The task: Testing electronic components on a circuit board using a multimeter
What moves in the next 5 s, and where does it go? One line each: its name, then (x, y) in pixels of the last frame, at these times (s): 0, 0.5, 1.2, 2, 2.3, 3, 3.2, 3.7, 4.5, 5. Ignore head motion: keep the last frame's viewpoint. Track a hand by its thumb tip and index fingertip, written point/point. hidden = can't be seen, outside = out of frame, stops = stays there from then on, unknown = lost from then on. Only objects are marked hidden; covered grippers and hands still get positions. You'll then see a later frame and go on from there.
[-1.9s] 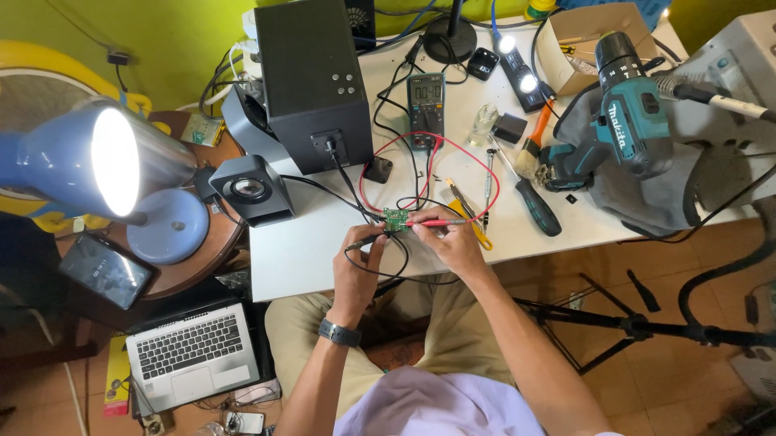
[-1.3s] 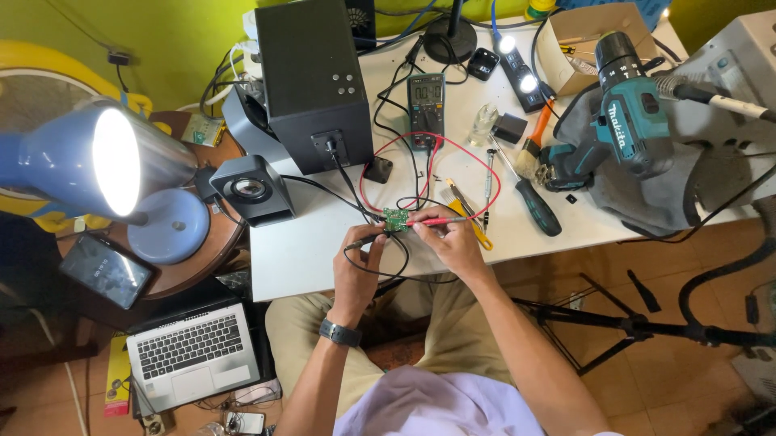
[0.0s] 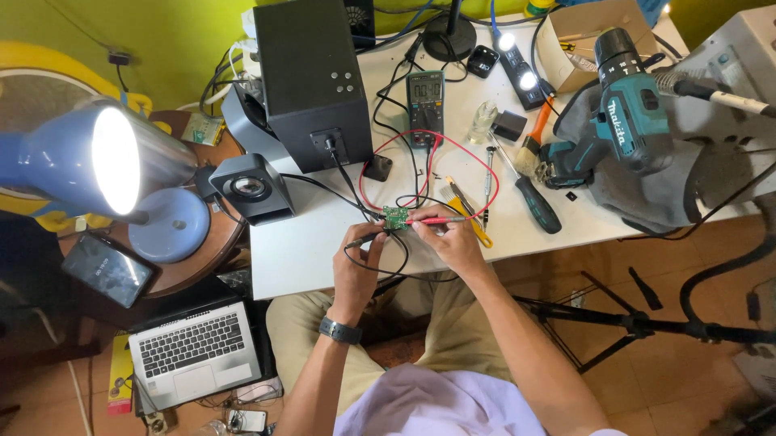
right hand: (411, 225)/(411, 220) (411, 225)/(411, 220) (409, 224)/(408, 219) (409, 225)/(408, 221) (409, 224)/(409, 220) (408, 225)/(410, 221) (408, 225)/(409, 220) (410, 224)/(411, 220) (416, 211)/(410, 206) (427, 206)/(418, 200)

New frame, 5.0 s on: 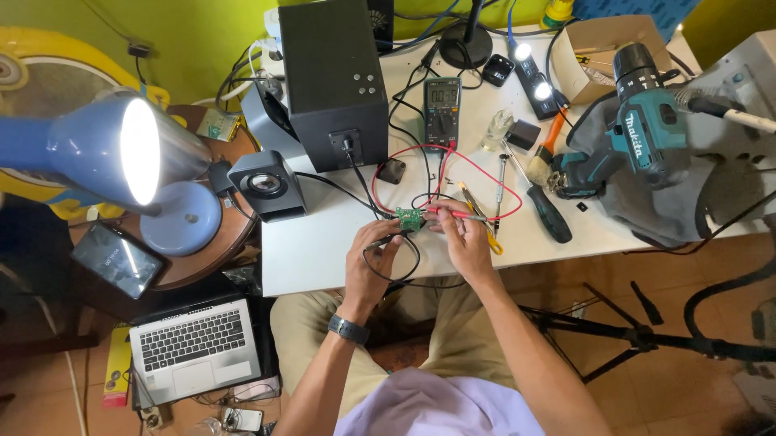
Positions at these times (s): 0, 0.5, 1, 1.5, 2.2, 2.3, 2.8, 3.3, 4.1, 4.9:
black multimeter probe: (380, 242) (378, 230) (374, 223) (367, 230) stops
left hand: (400, 234)/(400, 230) (395, 225)/(398, 222) (390, 218)/(396, 216) (385, 226)/(380, 224) stops
right hand: (440, 211)/(431, 204) (433, 213)/(426, 206) (426, 222)/(423, 220) (421, 220)/(421, 218) stops

